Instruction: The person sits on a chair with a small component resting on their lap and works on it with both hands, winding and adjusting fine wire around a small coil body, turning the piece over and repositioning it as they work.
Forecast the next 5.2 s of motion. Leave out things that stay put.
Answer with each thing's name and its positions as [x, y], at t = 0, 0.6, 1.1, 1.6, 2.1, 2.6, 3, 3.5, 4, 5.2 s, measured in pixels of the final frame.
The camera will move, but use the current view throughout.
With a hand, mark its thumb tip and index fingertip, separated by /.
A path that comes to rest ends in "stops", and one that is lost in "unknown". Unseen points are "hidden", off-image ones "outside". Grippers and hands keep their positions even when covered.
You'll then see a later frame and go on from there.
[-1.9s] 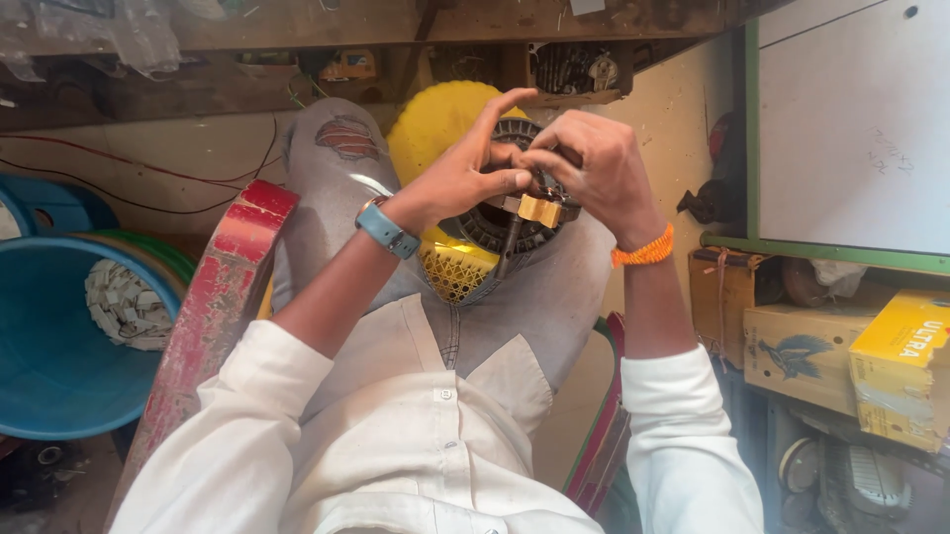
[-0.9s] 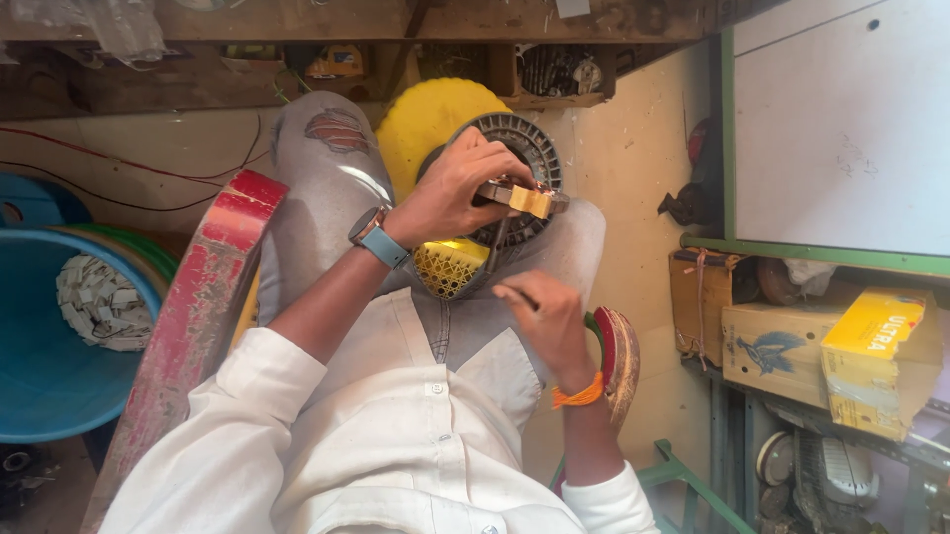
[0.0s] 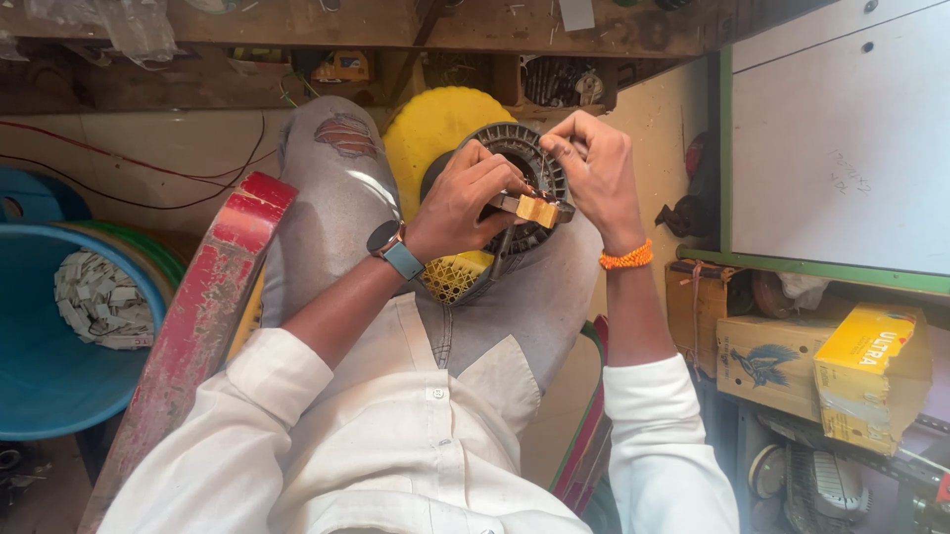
thin dark guide tube with fine copper wire: [558, 141] [527, 186] [516, 256] [583, 275] [570, 163] [575, 160] [535, 129] [543, 189] [500, 273] [558, 130]
left hand: [517, 224]/[523, 193] [521, 183]/[529, 151] [528, 197]/[534, 175] [512, 217]/[531, 192] [512, 216]/[526, 191] [512, 218]/[523, 191] [513, 187]/[529, 132] [522, 182]/[525, 151] [526, 194]/[529, 162] [512, 203]/[527, 130]
right hand: [546, 139]/[557, 146] [522, 185]/[533, 185] [507, 250]/[513, 247] [569, 266]/[572, 257] [555, 159]/[566, 157] [558, 158]/[574, 157] [526, 125]/[538, 123] [528, 184]/[545, 185] [488, 267]/[494, 267] [544, 127]/[557, 127]

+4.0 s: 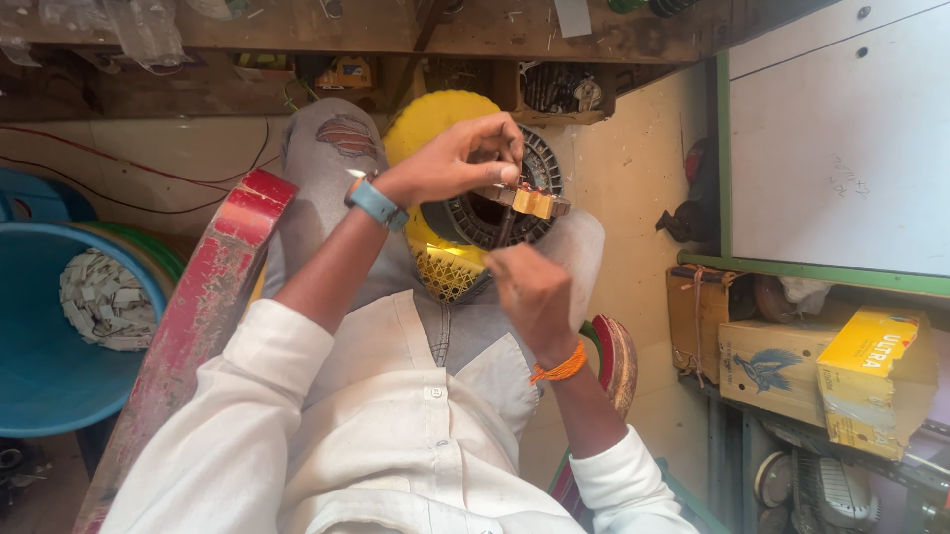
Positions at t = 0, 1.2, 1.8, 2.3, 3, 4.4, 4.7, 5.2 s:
small motor stator with copper coils and yellow insulation: [531, 202] [532, 199] [510, 197] [534, 205] stops
thin dark guide tube with fine copper wire: [497, 267] [553, 126] [535, 189] [493, 280] [589, 200] [514, 251] [510, 250] [517, 236]
left hand: [521, 187]/[524, 157] [508, 196]/[522, 126] [515, 185]/[547, 120] [515, 211]/[539, 158] [504, 213]/[526, 190] [521, 185]/[530, 166] [521, 228]/[534, 183] [508, 171]/[527, 178]
right hand: [485, 262]/[491, 261] [539, 123]/[551, 123] [520, 188]/[536, 187] [485, 274]/[491, 273] [575, 190]/[579, 190] [500, 245]/[511, 244] [499, 245]/[503, 238] [505, 235]/[509, 231]

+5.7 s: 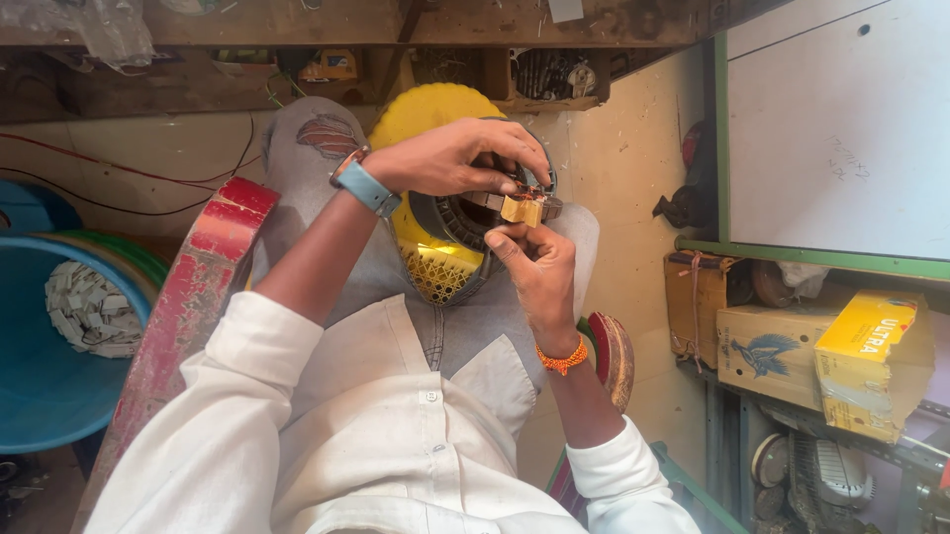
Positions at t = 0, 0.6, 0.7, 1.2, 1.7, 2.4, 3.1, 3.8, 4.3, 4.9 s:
thin dark guide tube with fine copper wire: [505, 237] [505, 242] [507, 243] [491, 232] [500, 244] [558, 268] [567, 225] [586, 215] [538, 130] [537, 164]
left hand: [514, 198]/[541, 183] [510, 183]/[509, 172] [511, 175]/[510, 167] [506, 197]/[524, 191] [508, 191]/[509, 183] [516, 242]/[499, 193] [511, 235]/[497, 190] [496, 217]/[503, 188] [501, 223]/[503, 187] [508, 182]/[535, 122]
right hand: [493, 236]/[494, 236] [495, 245]/[493, 245] [495, 245]/[494, 244] [476, 236]/[477, 235] [494, 243]/[487, 247] [549, 264]/[545, 261] [553, 223]/[554, 229] [575, 210]/[576, 214] [527, 129]/[534, 129] [527, 160]/[538, 161]

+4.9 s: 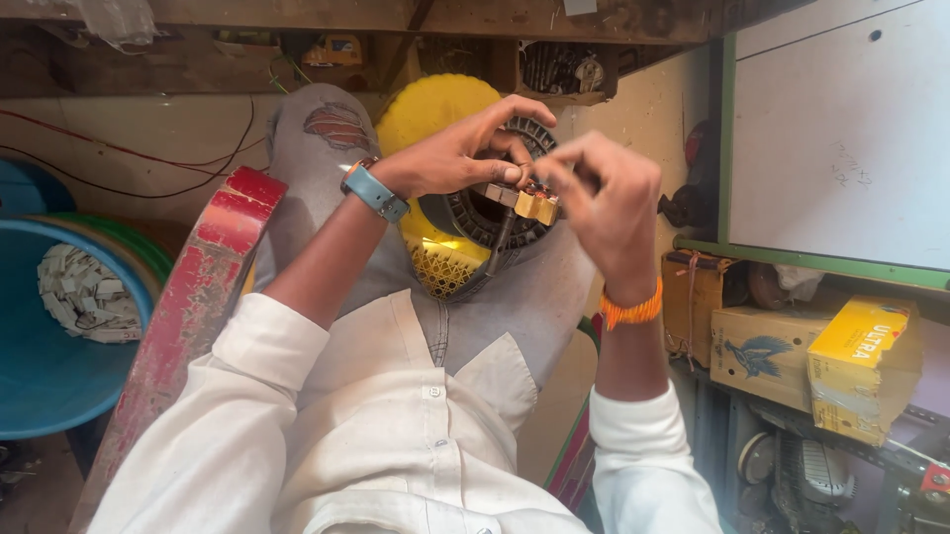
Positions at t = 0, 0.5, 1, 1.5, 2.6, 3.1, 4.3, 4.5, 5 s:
thin dark guide tube with fine copper wire: [555, 166] [508, 257] [504, 258] [529, 276] [575, 202] [574, 153] [515, 261] [504, 275] [595, 248]
left hand: [523, 183]/[553, 122] [521, 185]/[535, 161] [538, 188]/[543, 157] [532, 185]/[537, 146] [517, 210]/[524, 182] [517, 213]/[524, 187] [525, 188]/[558, 112] [526, 192]/[547, 119] [506, 210]/[524, 185]
right hand: [545, 162]/[556, 163] [497, 248]/[506, 246] [495, 247]/[501, 246] [512, 272]/[518, 267] [568, 201]/[570, 203] [570, 151]/[571, 152] [503, 254]/[507, 251] [498, 267]/[501, 267] [582, 244]/[585, 235]

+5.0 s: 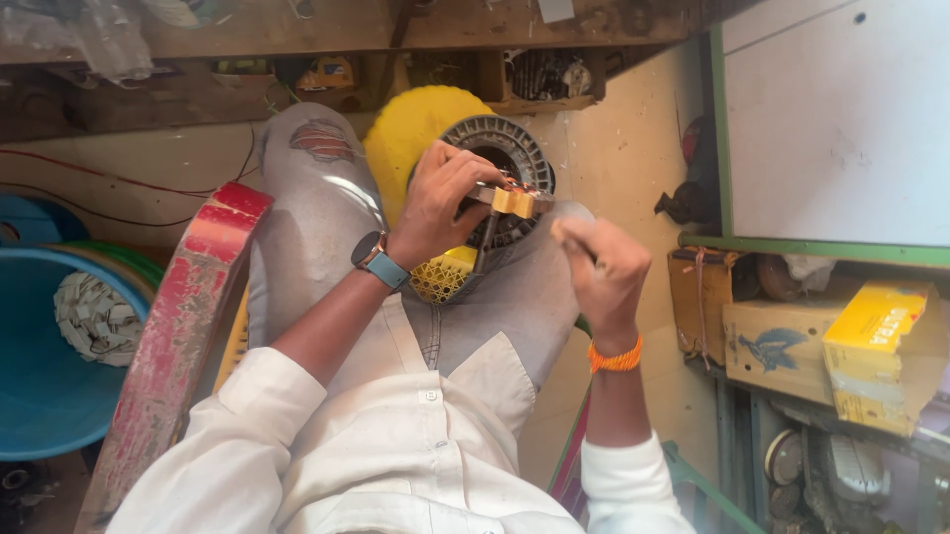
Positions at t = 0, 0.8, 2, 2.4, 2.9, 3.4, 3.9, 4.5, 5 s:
thin dark guide tube with fine copper wire: [572, 237] [531, 126] [480, 281] [561, 273] [533, 167] [559, 138] [520, 113] [505, 229] [508, 263]
left hand: [486, 207]/[498, 181] [489, 214]/[497, 177] [490, 202]/[515, 142] [485, 206]/[501, 180] [487, 208]/[496, 182] [489, 209]/[497, 179] [506, 162]/[513, 128] [495, 173]/[522, 111] [508, 178]/[523, 155]
right hand: [559, 235]/[561, 225] [520, 122]/[522, 117] [468, 276]/[472, 270] [544, 268]/[549, 267] [517, 163]/[526, 164] [544, 132]/[554, 136] [510, 111]/[519, 110] [492, 224]/[504, 226] [497, 258]/[502, 259]

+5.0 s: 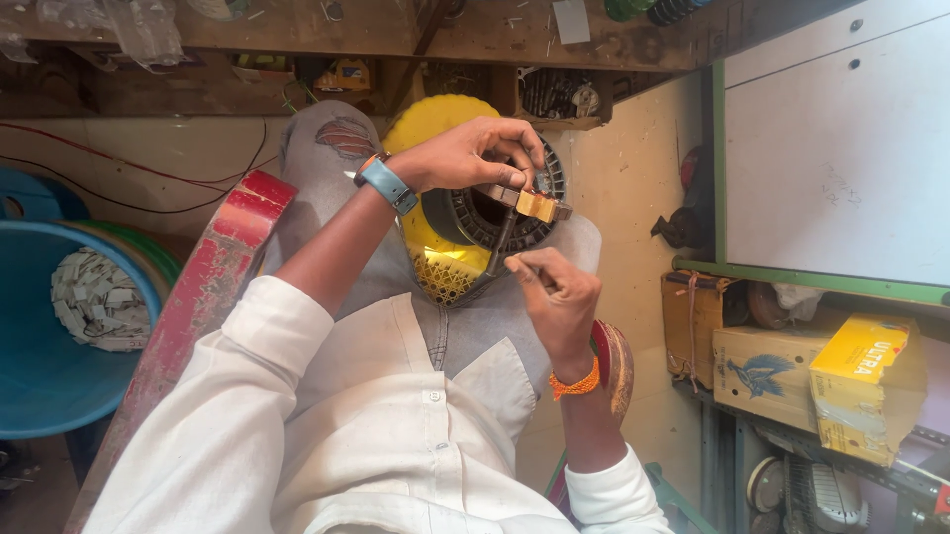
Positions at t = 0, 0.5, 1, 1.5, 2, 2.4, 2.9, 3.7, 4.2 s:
thin dark guide tube with fine copper wire: [524, 267] [562, 271] [572, 164] [556, 148] [531, 244] [507, 287] [589, 211] [557, 145] [539, 236]
left hand: [532, 184]/[547, 164] [515, 215]/[536, 188] [515, 220]/[536, 175] [537, 179]/[547, 94] [519, 189]/[554, 145] [516, 231]/[536, 179] [515, 214]/[528, 188] [541, 178]/[545, 95] [520, 182]/[546, 114]
right hand: [514, 262]/[518, 262] [554, 265]/[554, 258] [560, 157]/[564, 158] [549, 149]/[551, 148] [516, 238]/[527, 238] [513, 285]/[505, 284] [578, 204]/[586, 204] [547, 143]/[554, 141] [525, 232]/[539, 239]

